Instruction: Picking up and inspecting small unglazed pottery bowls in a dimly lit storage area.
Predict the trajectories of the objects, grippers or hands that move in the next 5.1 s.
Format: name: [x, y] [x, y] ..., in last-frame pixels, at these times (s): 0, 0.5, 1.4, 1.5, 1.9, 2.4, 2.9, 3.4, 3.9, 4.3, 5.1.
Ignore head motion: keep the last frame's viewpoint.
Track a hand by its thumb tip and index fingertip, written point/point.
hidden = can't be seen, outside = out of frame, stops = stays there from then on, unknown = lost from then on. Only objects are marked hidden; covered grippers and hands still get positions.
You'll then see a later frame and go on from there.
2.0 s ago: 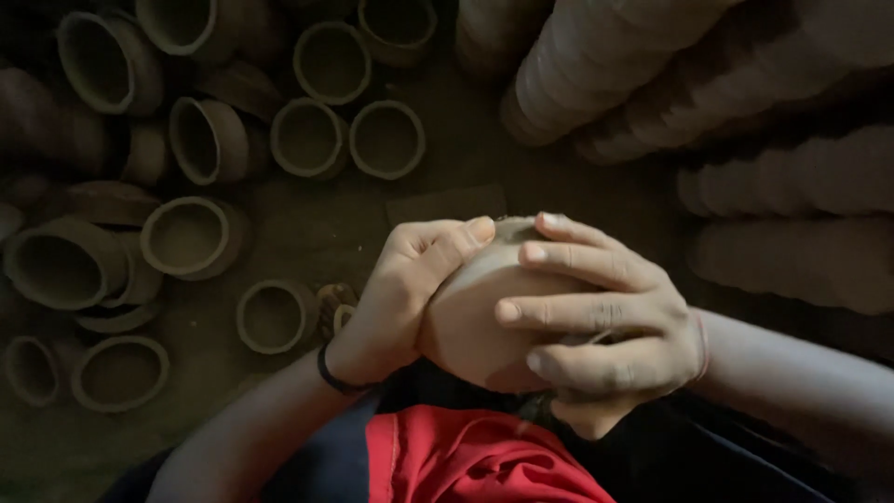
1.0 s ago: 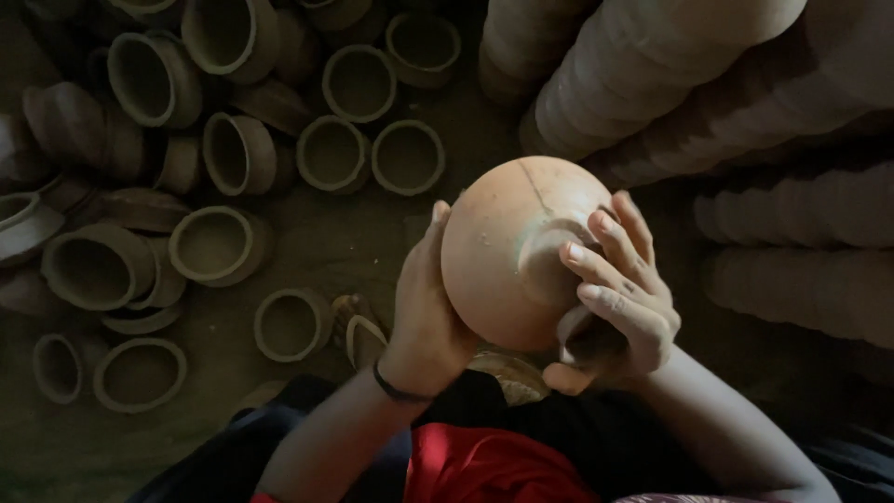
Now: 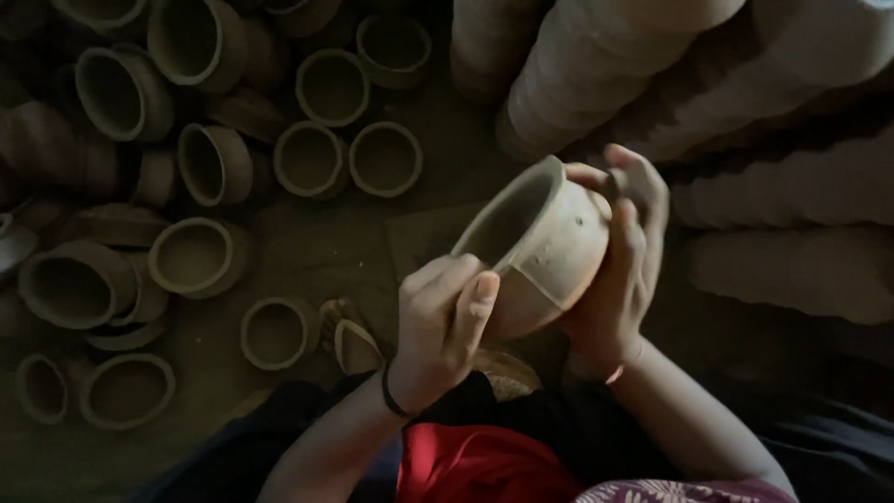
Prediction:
unglazed clay bowl: [535, 251] [518, 265] [518, 272] [529, 280] [431, 239] [477, 255] [487, 259] [505, 276] [477, 256] [513, 267] [509, 254]
small ring-shaped scraping tool: [612, 189] [549, 326] [556, 319] [573, 334] [599, 347] [564, 369] [564, 350] [547, 358] [545, 368] [589, 171] [527, 311]
left hand: [490, 279]/[481, 295] [484, 293]/[488, 322] [493, 304]/[497, 309] [504, 293]/[500, 324] [355, 253]/[381, 291] [443, 288]/[442, 315] [422, 267]/[431, 285] [417, 261]/[433, 316] [364, 217]/[418, 258] [434, 277]/[443, 310] [465, 268]/[481, 309]
right hand: [634, 201]/[599, 157] [497, 323]/[555, 260] [517, 329]/[560, 260] [525, 330]/[564, 263] [553, 359]/[586, 284] [514, 370]/[582, 294] [521, 354]/[571, 282] [480, 373]/[560, 285] [505, 360]/[551, 305] [584, 199]/[569, 161] [479, 310]/[541, 246]

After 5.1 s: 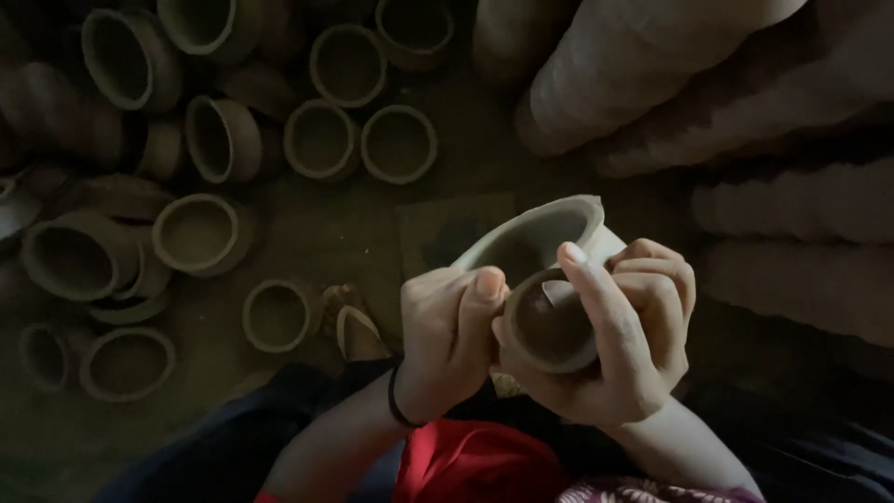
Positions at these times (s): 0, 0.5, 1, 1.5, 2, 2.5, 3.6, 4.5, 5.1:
unglazed clay bowl: [538, 258] [534, 260] [513, 249] [512, 241] [513, 238] [518, 241] [533, 244] [528, 272] [499, 249]
small ring-shaped scraping tool: [553, 320] [566, 313] [544, 299] [550, 301] [566, 305] [548, 305] [543, 316] [540, 313] [566, 305]
left hand: [492, 269]/[500, 311] [491, 266]/[495, 313] [446, 228]/[457, 280] [474, 243]/[477, 279] [425, 203]/[437, 269] [422, 205]/[443, 266] [441, 234]/[487, 232] [478, 228]/[536, 249] [506, 300]/[522, 303]
right hand: [501, 314]/[576, 254] [518, 304]/[583, 251] [519, 293]/[551, 234] [518, 299]/[557, 239] [518, 300]/[569, 235] [509, 296]/[553, 239] [493, 286]/[548, 265] [515, 298]/[564, 253] [525, 290]/[589, 244]

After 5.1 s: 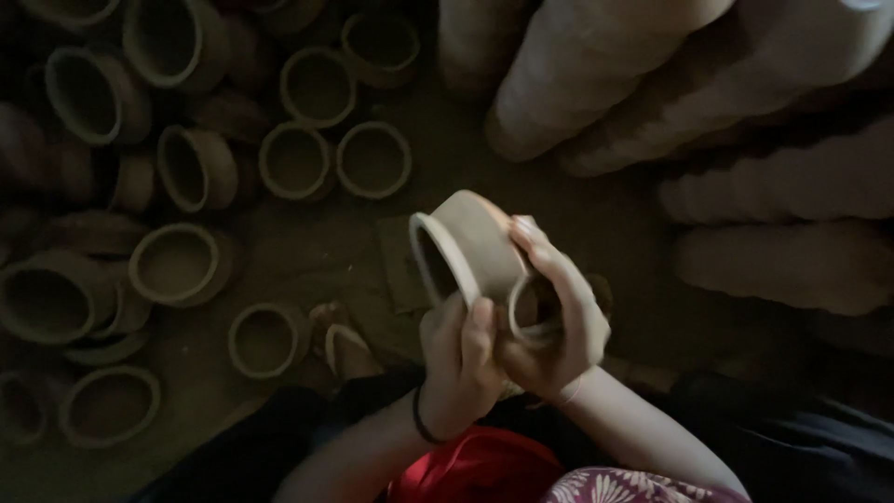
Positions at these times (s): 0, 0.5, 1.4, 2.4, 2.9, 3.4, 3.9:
unglazed clay bowl: [472, 258] [505, 265] [481, 279] [519, 282] [544, 298] [527, 280] [452, 253]
small ring-shaped scraping tool: [539, 307] [549, 169] [552, 344] [561, 303] hidden hidden hidden
left hand: [486, 307]/[503, 308] [491, 329]/[511, 285] [429, 306]/[504, 289] [546, 354]/[571, 319] [579, 387]/[584, 366] [542, 327]/[569, 325] [389, 277]/[473, 256]
right hand: [499, 296]/[554, 246] [550, 179]/[518, 186] [529, 345]/[531, 300] [556, 275]/[534, 225] [567, 218]/[531, 191] [529, 222]/[508, 176] [476, 365]/[472, 329]

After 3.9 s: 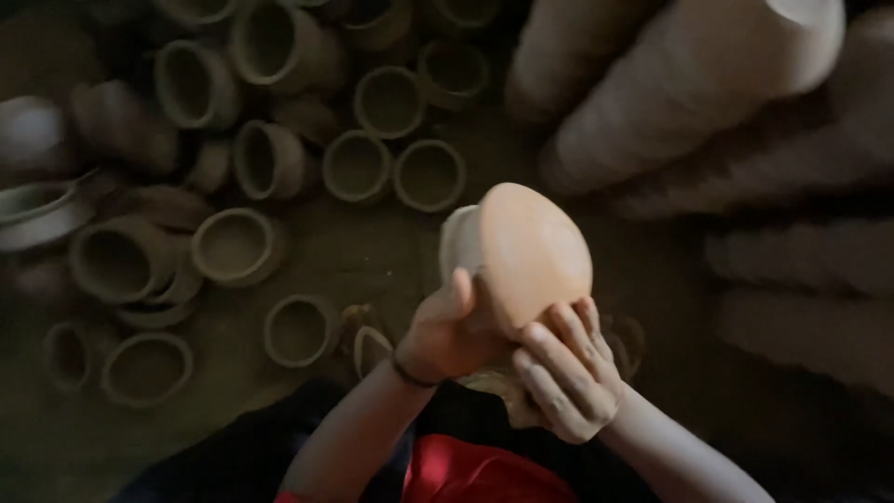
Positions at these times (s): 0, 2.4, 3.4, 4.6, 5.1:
unglazed clay bowl: [520, 261] [514, 280] [495, 244] [554, 285] [531, 265]
small ring-shaped scraping tool: hidden hidden hidden [631, 251] [559, 235]
left hand: [455, 274]/[536, 267] [502, 333]/[511, 288] [471, 287]/[490, 255] [499, 242]/[544, 250] [477, 259]/[517, 268]
right hand: [529, 374]/[531, 338] [545, 236]/[539, 193] [540, 252]/[542, 219] [621, 223]/[613, 202] [554, 248]/[566, 210]

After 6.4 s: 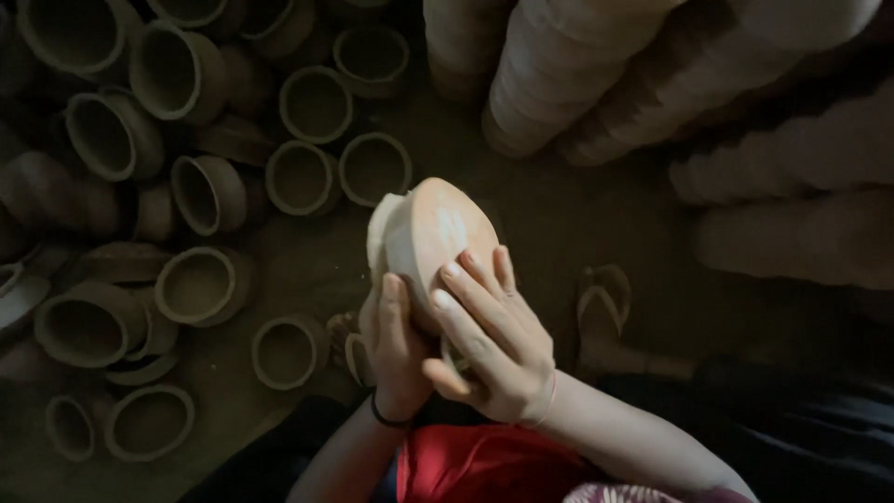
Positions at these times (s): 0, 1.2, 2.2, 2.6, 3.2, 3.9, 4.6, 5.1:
unglazed clay bowl: [436, 256] [453, 261] [466, 258] [460, 260] [502, 269] [469, 247] [471, 252] [459, 250]
small ring-shaped scraping tool: [464, 356] hidden [566, 205] [566, 188] [568, 157] [511, 328] [501, 334] [499, 354]
left hand: [393, 288]/[420, 303] [431, 298]/[445, 313] [374, 248]/[428, 221] [393, 257]/[449, 230] [464, 297]/[475, 302] [392, 237]/[434, 218] [395, 241]/[444, 216] [381, 240]/[425, 215]
right hand: [437, 320]/[449, 263] [462, 207]/[453, 164] [562, 184]/[542, 171] [465, 304]/[458, 295] [565, 159]/[554, 123] [497, 332]/[493, 296] [474, 330]/[482, 289] [469, 356]/[473, 311]

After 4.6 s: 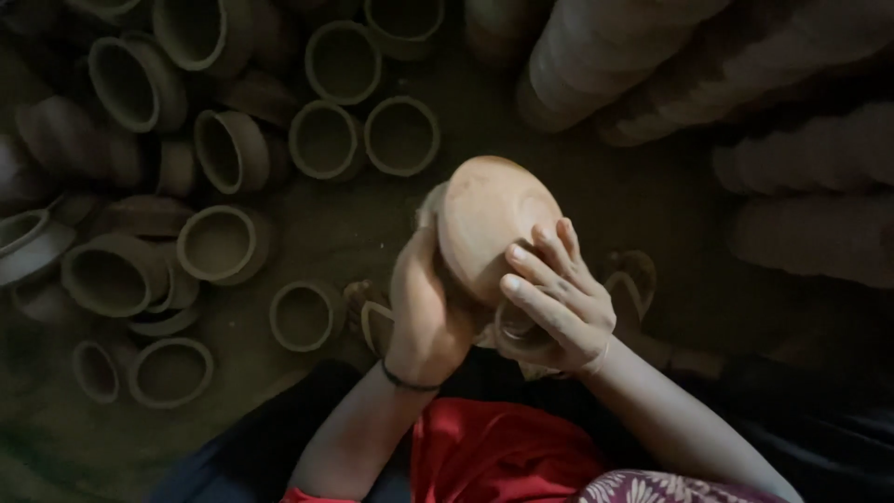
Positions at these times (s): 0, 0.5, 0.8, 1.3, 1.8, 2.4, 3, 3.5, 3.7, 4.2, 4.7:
unglazed clay bowl: [496, 235] [483, 232] [492, 246] [492, 249] [506, 282] [513, 287] [509, 286] [497, 266] [486, 229] [487, 230] [473, 213]
small ring-shaped scraping tool: [522, 320] [518, 340] [561, 300] [654, 215] [545, 299] [544, 289] [556, 268] [495, 299] [605, 239] [567, 195] [494, 298]
left hand: [418, 218]/[468, 196] [403, 216]/[449, 194] [432, 237]/[468, 235] [388, 224]/[456, 202] [467, 252]/[507, 245] [469, 259]/[506, 267] [450, 243]/[492, 243] [455, 247]/[474, 222] [415, 202]/[456, 185] [413, 208]/[458, 205] [408, 222]/[445, 190]
right hand: [493, 314]/[507, 273] [485, 340]/[496, 295] [512, 162]/[505, 117] [663, 191]/[626, 164] [510, 328]/[495, 256] [516, 315]/[492, 255] [516, 310]/[489, 252] [482, 327]/[463, 252] [597, 301]/[577, 205] [564, 278]/[524, 181] [473, 355]/[473, 247]

